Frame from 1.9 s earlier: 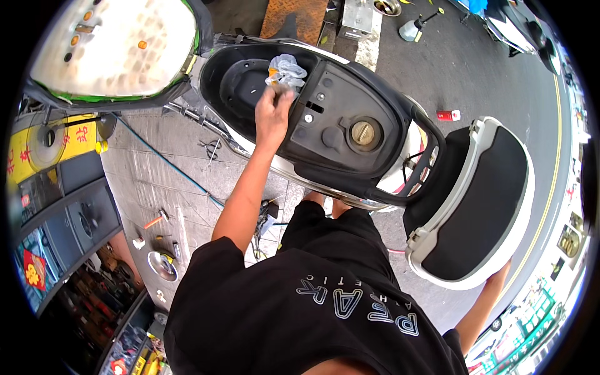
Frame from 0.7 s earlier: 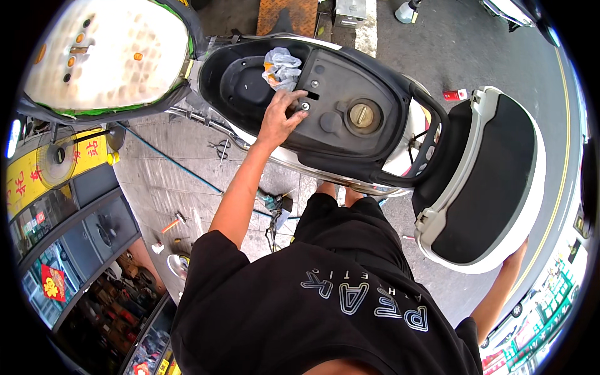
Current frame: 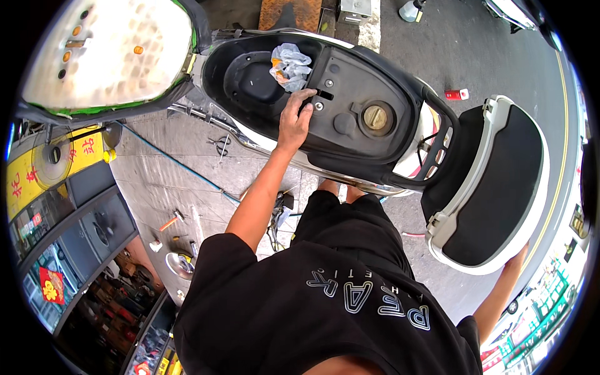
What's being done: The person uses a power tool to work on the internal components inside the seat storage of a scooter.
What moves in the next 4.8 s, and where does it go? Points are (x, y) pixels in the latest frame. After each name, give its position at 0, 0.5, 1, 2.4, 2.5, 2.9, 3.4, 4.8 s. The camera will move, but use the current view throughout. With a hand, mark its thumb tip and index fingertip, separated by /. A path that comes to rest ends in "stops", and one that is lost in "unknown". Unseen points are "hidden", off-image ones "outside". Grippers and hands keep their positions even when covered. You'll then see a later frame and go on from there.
left hand: (313, 107)/(314, 94) (324, 116)/(321, 100) (322, 114)/(321, 106) (323, 112)/(319, 105) (322, 112)/(320, 104) (323, 112)/(319, 105) (319, 113)/(322, 108) (320, 110)/(319, 102)

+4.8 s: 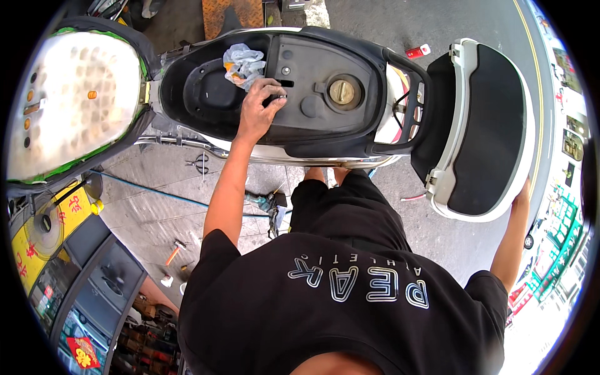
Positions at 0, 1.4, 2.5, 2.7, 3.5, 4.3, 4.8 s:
cordless impact wrench: hidden (365, 170) (365, 170) (365, 170) (361, 168) (403, 208) (418, 256)
left hand: (285, 100)/(282, 93) (302, 223)/(297, 212) (380, 269)/(378, 261) (392, 252)/(389, 244) (397, 210)/(397, 208) (380, 233)/(377, 225) (385, 261)/(384, 260)
right hand: (521, 165)/(514, 162) (512, 153)/(501, 137) (503, 130)/(487, 122) (488, 125)/(476, 125) (357, 166)/(360, 166) (407, 200)/(402, 195) (419, 242)/(413, 236)

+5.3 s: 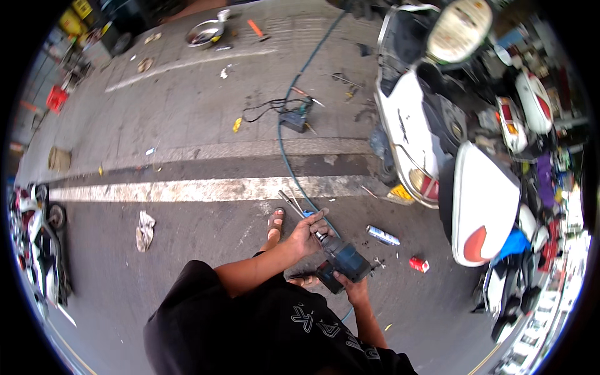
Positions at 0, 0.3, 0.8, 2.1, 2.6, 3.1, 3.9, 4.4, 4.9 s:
cordless impact wrench: (343, 262) (377, 320) (394, 358) (477, 292) (466, 287) (417, 295) (324, 231) (309, 129) (343, 66)
left hand: (322, 213)/(327, 212) (381, 279)/(384, 281) (401, 334)/(402, 335) (469, 271)/(466, 280) (451, 270)/(451, 275) (396, 280)/(406, 276) (273, 200)/(300, 196) (291, 98)/(300, 107) (324, 50)/(326, 65)
right hand: (336, 273)/(342, 262) (359, 316)/(364, 310) (368, 352)/(375, 348) (462, 298)/(464, 289) (451, 294)/(452, 281) (410, 297)/(406, 279) (326, 241)/(325, 211) (322, 161)/(320, 143) (405, 94)/(409, 95)

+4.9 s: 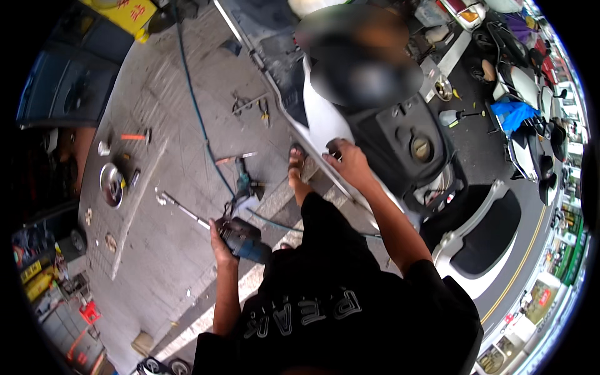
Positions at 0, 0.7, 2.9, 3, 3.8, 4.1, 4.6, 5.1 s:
cordless impact wrench: (244, 242) (197, 172) (185, 156) (187, 153) (313, 113) (369, 107) (475, 165) (477, 145)
translucent plastic bag: hidden (362, 64) (384, 54) (377, 55) hidden hidden hidden hidden
left hand: (209, 225)/(227, 222) (193, 136)/(201, 150) (203, 138)/(200, 147) (204, 136)/(202, 145) (325, 63)/(331, 84) (378, 61)/(383, 87) (458, 108)/(473, 154) (451, 98)/(473, 140)
right hand: (326, 157)/(332, 146) (345, 95)/(348, 90) (374, 81)/(378, 75) (370, 83)/(375, 79) (293, 127)/(302, 111) (346, 120)/(359, 110) (459, 180)/(465, 175) (465, 158)/(469, 152)

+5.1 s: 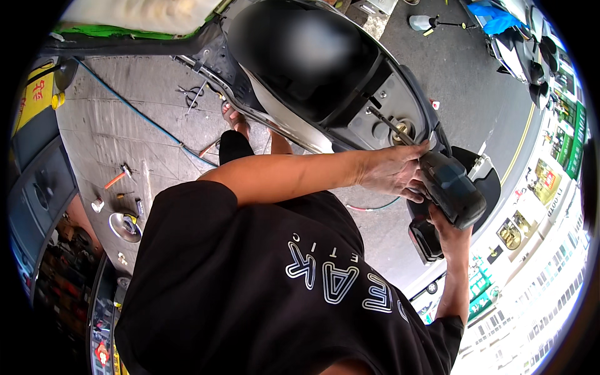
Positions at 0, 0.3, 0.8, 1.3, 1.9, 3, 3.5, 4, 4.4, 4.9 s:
cordless impact wrench: (448, 194) (449, 189) (449, 179) (445, 180) (453, 188) (476, 154) (478, 150) (353, 22) (326, 19) (321, 7)
left hand: (430, 137)/(448, 174) (428, 134)/(447, 171) (362, 116)/(371, 101) (361, 115)/(367, 101) (397, 132)/(393, 127) (426, 130)/(422, 108) (438, 125)/(433, 115) (324, 15)/(315, 7) (310, 18)/(302, 9) (309, 11)/(301, 2)
right hand: (434, 205)/(440, 191) (435, 204)/(441, 189) (437, 194)/(442, 180) (436, 194)/(445, 176) (444, 202)/(455, 183) (462, 165)/(465, 154) (472, 168)/(474, 155) (347, 38)/(350, 32) (320, 29)/(327, 26) (314, 16)/(320, 13)

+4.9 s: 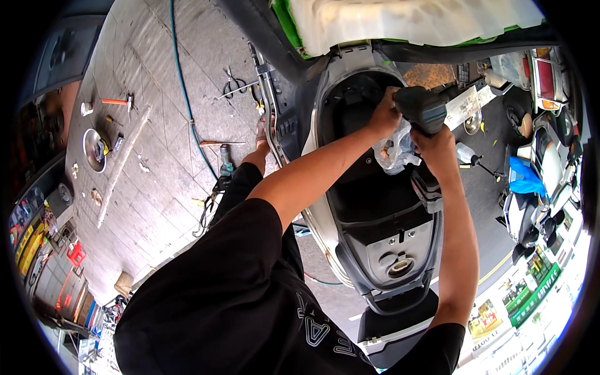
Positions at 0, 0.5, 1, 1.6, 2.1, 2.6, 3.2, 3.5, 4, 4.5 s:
cordless impact wrench: (422, 118) (411, 108) (434, 130) (429, 125) (423, 148) (425, 125) (429, 133) (422, 137) stops
left hand: (405, 107)/(405, 93) (397, 100)/(395, 86) (412, 121)/(408, 96) (405, 112)/(398, 89) (401, 121)/(399, 103) (335, 100)/(329, 90) (333, 86)/(317, 74) (344, 83)/(318, 89) (345, 83)/(320, 87) (349, 122)/(343, 112)
right hand: (415, 129)/(421, 128) (410, 124)/(418, 125) (424, 135)/(424, 135) (418, 132)/(418, 133) (415, 148)/(412, 143) (414, 132)/(419, 137) (413, 136)/(413, 139) (406, 143)/(406, 142) (406, 144)/(406, 142) (408, 144)/(407, 137)

